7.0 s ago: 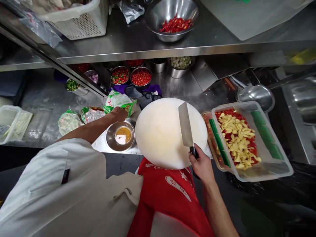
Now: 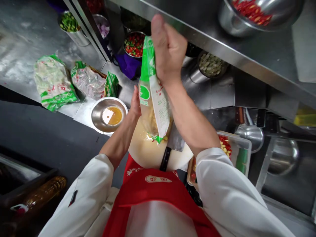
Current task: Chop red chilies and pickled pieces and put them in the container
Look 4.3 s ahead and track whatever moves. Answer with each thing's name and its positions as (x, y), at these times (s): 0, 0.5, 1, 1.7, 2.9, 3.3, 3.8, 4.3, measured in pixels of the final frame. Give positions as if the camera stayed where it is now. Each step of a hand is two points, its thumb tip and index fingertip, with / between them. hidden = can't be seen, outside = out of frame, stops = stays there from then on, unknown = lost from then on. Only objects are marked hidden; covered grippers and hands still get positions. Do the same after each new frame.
steel cleaver with black handle: (175, 140) (175, 140) (175, 140) (184, 135) (151, 175) (152, 176) (174, 180) (215, 193)
green and white bag of pickled ginger: (153, 95) (151, 88) (143, 94) (144, 89) stops
pile of pickled ginger chunks: (157, 133) (153, 125) (158, 124) stops
single red chili: hidden (157, 137) (157, 137) hidden (146, 146) (146, 145) (149, 144) (197, 159)
left hand: (136, 85)/(147, 91) (146, 93)/(152, 99) (126, 93)/(133, 95) (158, 139)/(155, 138) (144, 146)/(145, 145) (143, 146)/(143, 144) (146, 144)/(150, 138) (194, 160)/(195, 152)
right hand: (160, 14)/(162, 45) (137, 18)/(147, 38) (160, 98)/(160, 90) (164, 159)/(166, 149) (159, 203)/(157, 187) (162, 208)/(159, 189) (179, 201)/(171, 188) (201, 195)/(191, 194)

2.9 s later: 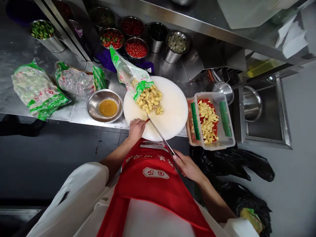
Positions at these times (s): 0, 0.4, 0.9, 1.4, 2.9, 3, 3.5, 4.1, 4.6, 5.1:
steel cleaver with black handle: (159, 133) (159, 132) (177, 126) (209, 128) (198, 118) (196, 117) (192, 116) (193, 115) (196, 115) (194, 112)
single red chili: (147, 121) (147, 121) (149, 119) (189, 111) hidden hidden hidden hidden hidden hidden
small bunch of pickled ginger pieces: hidden hidden hidden hidden (162, 115) (162, 115) (163, 117) (164, 115) (163, 116) (169, 112)
left hand: (145, 123)/(146, 123) (144, 124)/(144, 123) (146, 122)/(148, 116) (188, 115)/(187, 111) (154, 118)/(154, 113) (155, 120)/(156, 115) (166, 123)/(166, 119) (163, 112)/(166, 111) (165, 110)/(166, 109) (171, 116)/(171, 111)
right hand: (172, 155)/(167, 149) (176, 157)/(170, 149) (187, 148)/(178, 145) (203, 141)/(196, 146) (193, 134)/(192, 134) (192, 134)/(191, 133) (190, 134)/(189, 133) (192, 133)/(190, 131) stops

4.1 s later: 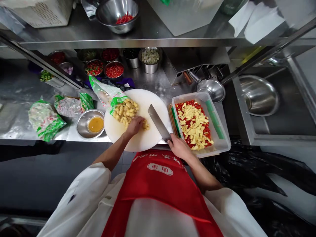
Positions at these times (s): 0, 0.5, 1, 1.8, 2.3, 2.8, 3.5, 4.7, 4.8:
steel cleaver with black handle: (159, 123) (161, 123) (159, 121) (158, 123) (156, 118) (152, 116) (154, 117) (150, 115) (152, 118)
small bunch of pickled ginger pieces: (146, 124) (145, 126) (150, 121) (152, 121) stops
left hand: (142, 122)/(145, 121) (143, 120)/(145, 119) (151, 125)/(151, 120) (151, 120)/(153, 120) (151, 120)/(153, 120) stops
right hand: (169, 141)/(169, 139) (171, 139)/(171, 138) (169, 140)/(168, 139) (170, 135)/(168, 134) (167, 135)/(167, 136) (165, 132)/(165, 133) (166, 134)/(167, 136) (160, 132)/(161, 133) (162, 134)/(164, 136)

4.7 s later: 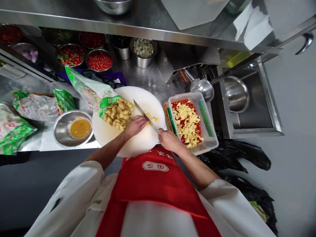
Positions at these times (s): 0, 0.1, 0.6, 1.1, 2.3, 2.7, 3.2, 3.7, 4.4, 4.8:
steel cleaver with black handle: (147, 117) (150, 121) (146, 116) (151, 120) (151, 120) (145, 113) (149, 117) (145, 112) (149, 115) (153, 129)
small bunch of pickled ginger pieces: (149, 121) (149, 121) (150, 120) (150, 122) (154, 119) (154, 118) (156, 119) (158, 118) stops
left hand: (146, 124)/(148, 123) (146, 124)/(148, 124) (147, 124)/(148, 124) (146, 123)/(147, 122) (146, 122)/(147, 123) (145, 122)/(146, 123) (145, 122)/(146, 123) (145, 122)/(146, 122) (157, 123)/(158, 111) (152, 108)/(152, 97)
right hand: (159, 136)/(159, 136) (162, 139)/(162, 140) (158, 135)/(157, 135) (162, 139)/(162, 140) (165, 139)/(165, 140) (156, 131)/(156, 132) (162, 135)/(162, 136) (155, 129)/(154, 129) (156, 144)/(149, 129) (166, 159)/(156, 144)

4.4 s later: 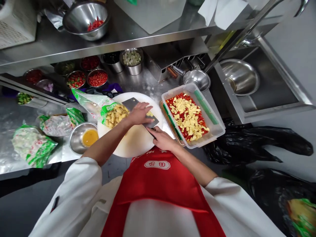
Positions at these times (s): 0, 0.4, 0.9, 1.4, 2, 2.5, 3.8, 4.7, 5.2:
steel cleaver with black handle: (143, 114) (148, 125) (153, 129) (150, 125) (152, 124) (152, 125) (151, 127) (151, 128) (148, 128)
left hand: (153, 120)/(152, 109) (148, 108)/(147, 98) (127, 112)/(132, 107) (128, 113)/(131, 111) (142, 133)/(145, 129) (132, 113)/(130, 110) (141, 133)/(142, 133) (145, 133)/(144, 130) (145, 133)/(146, 131)
right hand: (155, 140)/(146, 127) (166, 152)/(155, 139) (179, 157)/(166, 142) (168, 150)/(160, 137) (168, 149)/(161, 137) (167, 150)/(161, 137) (169, 145)/(166, 141) (170, 149)/(170, 148) (167, 148)/(167, 148)

